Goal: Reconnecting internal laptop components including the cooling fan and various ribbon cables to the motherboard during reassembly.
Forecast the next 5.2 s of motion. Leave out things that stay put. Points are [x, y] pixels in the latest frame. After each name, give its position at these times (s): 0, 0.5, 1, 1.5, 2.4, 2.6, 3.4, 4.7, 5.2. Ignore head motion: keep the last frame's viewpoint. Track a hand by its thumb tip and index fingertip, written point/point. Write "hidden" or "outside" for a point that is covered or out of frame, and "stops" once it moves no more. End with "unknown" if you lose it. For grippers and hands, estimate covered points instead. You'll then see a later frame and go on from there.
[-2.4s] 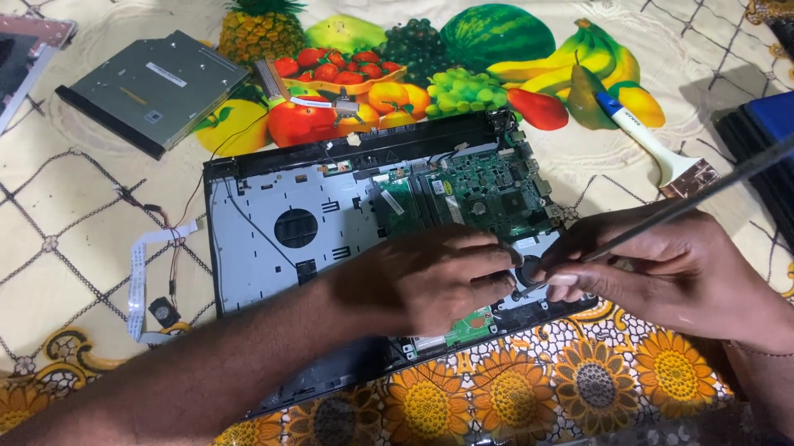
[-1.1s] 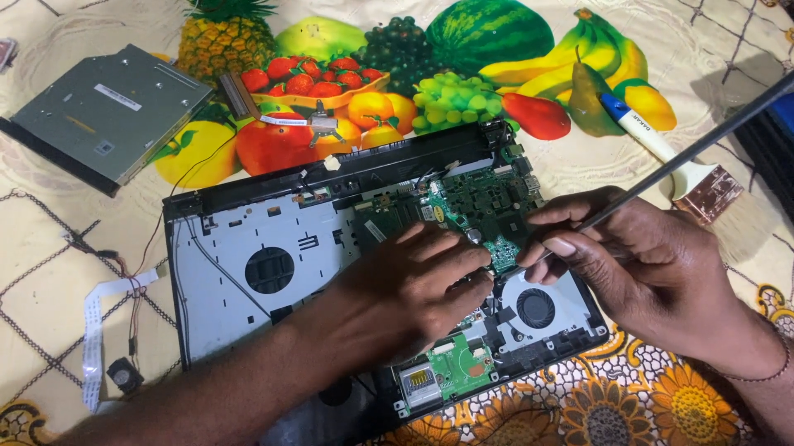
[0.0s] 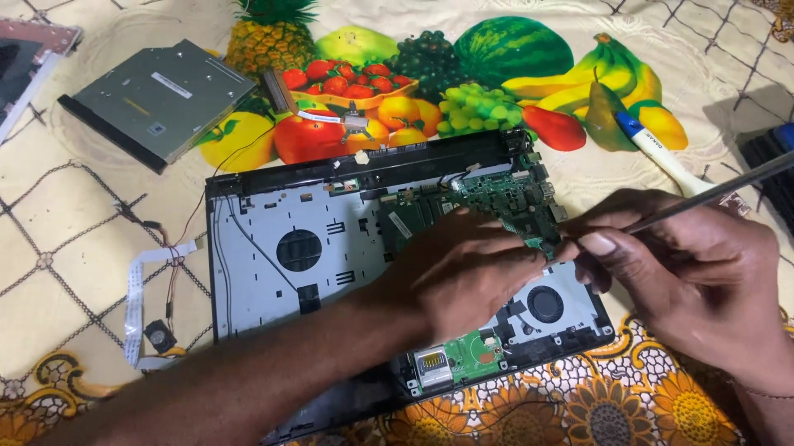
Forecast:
long screwdriver with red handle: [701, 198] [694, 185] [706, 204] [713, 212] [719, 198] [718, 230] [734, 257] outside outside
left hand: [532, 269]/[523, 277] [538, 277]/[541, 261] [538, 281]/[553, 261] [541, 307]/[551, 292] [544, 326]/[556, 310] [547, 327]/[533, 320] [553, 333]/[538, 325] [535, 332]/[536, 332] [535, 329]/[534, 331]
right hand: [592, 240]/[578, 235] [585, 239]/[572, 233] [577, 255]/[574, 247] [662, 240]/[615, 249] [622, 285]/[591, 269] [628, 297]/[602, 274] [680, 283]/[601, 296] [720, 268]/[668, 275] [704, 267]/[654, 284]

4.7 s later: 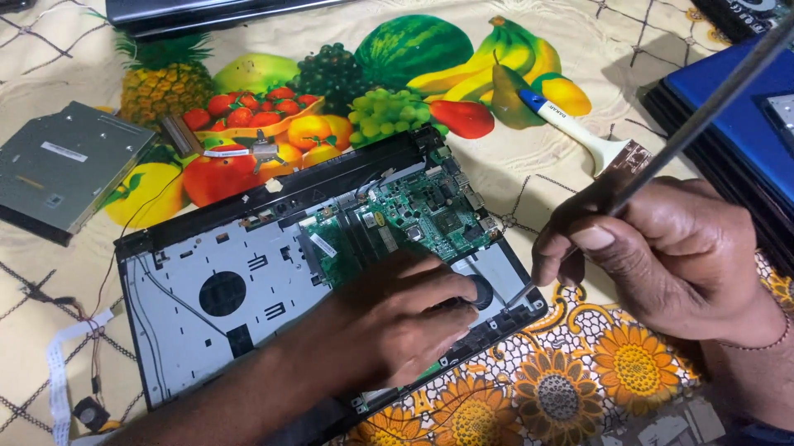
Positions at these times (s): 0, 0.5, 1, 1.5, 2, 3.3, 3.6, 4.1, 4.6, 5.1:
long screwdriver with red handle: [689, 131] [677, 133] [699, 196] [693, 212] [685, 220] [690, 167] [621, 96] [574, 86] [569, 102] [572, 99]
left hand: [460, 326]/[460, 325] [460, 323]/[458, 325] [459, 322]/[458, 323] [460, 322]/[459, 325] [458, 324]/[459, 325] [415, 252]/[435, 237] [427, 263]/[445, 247] [435, 264]/[439, 266] [432, 260]/[424, 280] [429, 265]/[440, 266]
right hand: [584, 236]/[552, 249] [572, 237]/[543, 259] [602, 271]/[569, 254] [570, 277]/[567, 245] [567, 271]/[564, 257] [622, 202]/[586, 194] [512, 212]/[483, 187] [489, 206]/[465, 190] [496, 216]/[461, 192] [478, 222]/[473, 225]

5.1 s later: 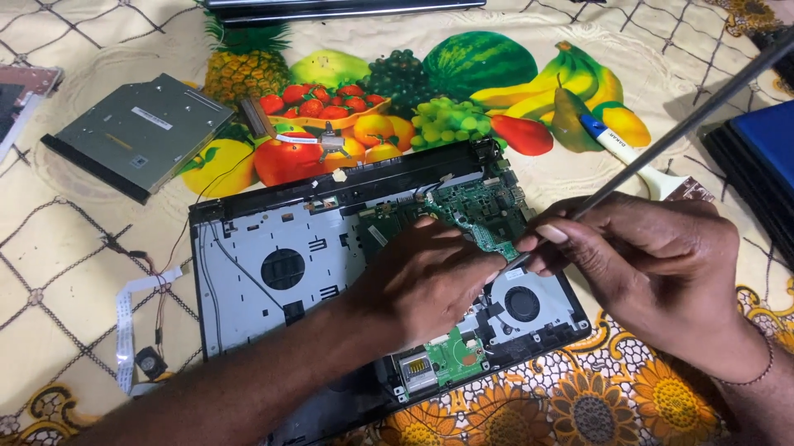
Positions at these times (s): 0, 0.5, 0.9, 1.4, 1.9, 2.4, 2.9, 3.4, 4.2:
long screwdriver with red handle: [682, 128] [570, 132] [566, 162] [561, 172] [558, 166] [566, 174] stops
left hand: [481, 271]/[494, 273] [457, 277]/[483, 286] [446, 271]/[463, 284] [436, 242]/[469, 227] [443, 272]/[464, 270] [464, 279]/[467, 279] [443, 228]/[458, 224] [445, 239]/[465, 235] [470, 267]/[475, 264]
right hand: [551, 234]/[543, 236] [593, 176]/[607, 196] [592, 194]/[606, 212] [579, 200]/[601, 216] [572, 196]/[559, 181] [542, 229]/[541, 196] [489, 313]/[487, 291] [512, 291]/[500, 281] [507, 291]/[499, 287]

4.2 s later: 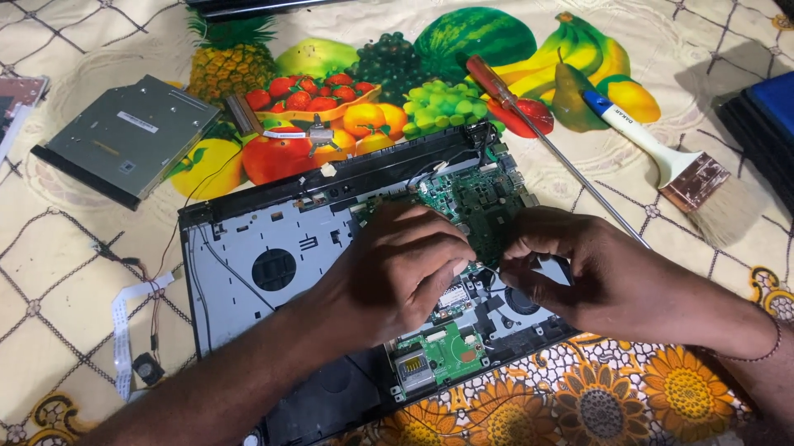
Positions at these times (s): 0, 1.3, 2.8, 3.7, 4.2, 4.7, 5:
fan cable with small white connector: [491, 269] [474, 257] [489, 266] stops
left hand: [465, 263]/[471, 259] [471, 251]/[470, 246] [473, 280]/[465, 283] [465, 279]/[466, 282] [472, 278]/[467, 276] [471, 277]/[468, 271] [475, 276]/[468, 268]
right hand: [507, 285]/[499, 281] [485, 271]/[478, 251] [509, 267]/[489, 253] [505, 275]/[483, 263] [511, 266]/[489, 260] [505, 267]/[496, 269] [510, 267]/[495, 270]

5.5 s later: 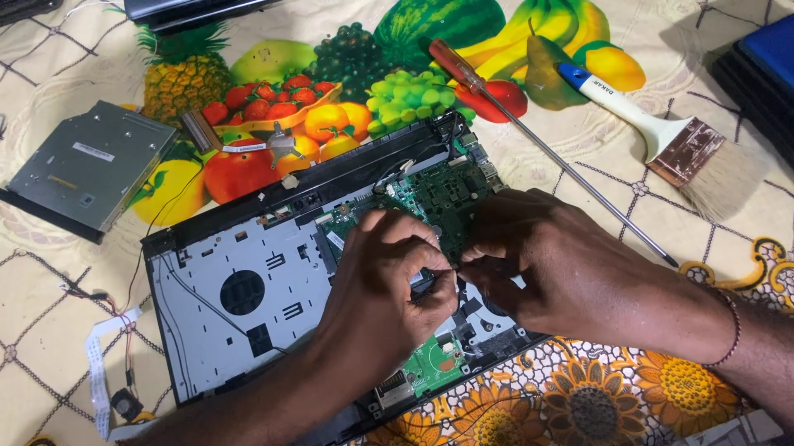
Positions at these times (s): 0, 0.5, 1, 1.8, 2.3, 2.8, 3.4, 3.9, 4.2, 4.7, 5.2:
long screwdriver with red handle: [551, 154] [551, 154] [551, 154] [548, 151] [631, 74] [618, 77] [594, 86] [586, 92] [585, 97] [608, 113] [614, 119]
right hand: [476, 273]/[473, 281] [480, 274]/[454, 283] [600, 123]/[612, 130] [594, 139]/[640, 162] [632, 110]/[658, 106] [534, 173]/[528, 179] [507, 205]/[488, 198] [502, 206]/[487, 203] [505, 207]/[489, 206] [513, 227]/[492, 217] [508, 242]/[476, 241]

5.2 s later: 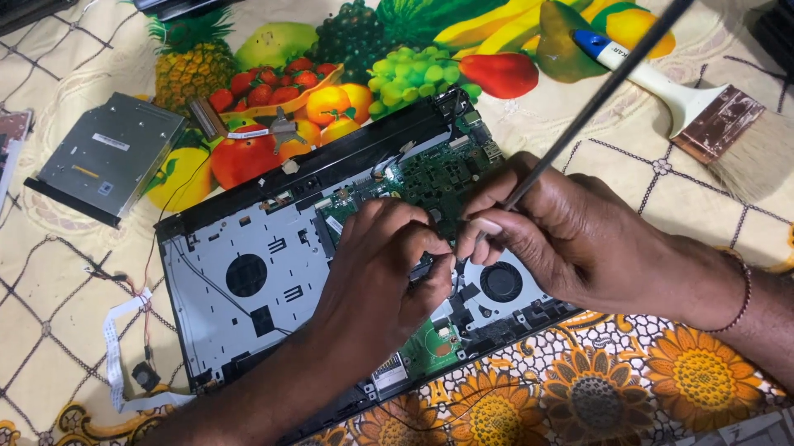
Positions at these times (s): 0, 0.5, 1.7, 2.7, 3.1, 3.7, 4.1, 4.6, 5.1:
long screwdriver with red handle: [608, 89] [661, 139] [529, 97] [488, 104] stops
open laptop chassis with motherboard: [355, 264] [344, 248] [349, 265] stops
fan cable with small white connector: [457, 260] [444, 238] [428, 239] [428, 239] hidden hidden hidden hidden hidden
left hand: [448, 266]/[439, 255] [436, 244]/[429, 232] [275, 216]/[257, 201] [324, 295]/[316, 290] [323, 297]/[315, 289] [80, 201]/[87, 166] [182, 221]/[210, 183] [217, 232]/[251, 202] [268, 224]/[274, 198]
right hand: [497, 226]/[467, 225] [495, 225]/[462, 226] [548, 139]/[591, 144] [501, 210]/[453, 192] [464, 303]/[400, 273] [475, 292]/[419, 253] [470, 292]/[420, 248] [481, 290]/[420, 251] [481, 287]/[413, 254]

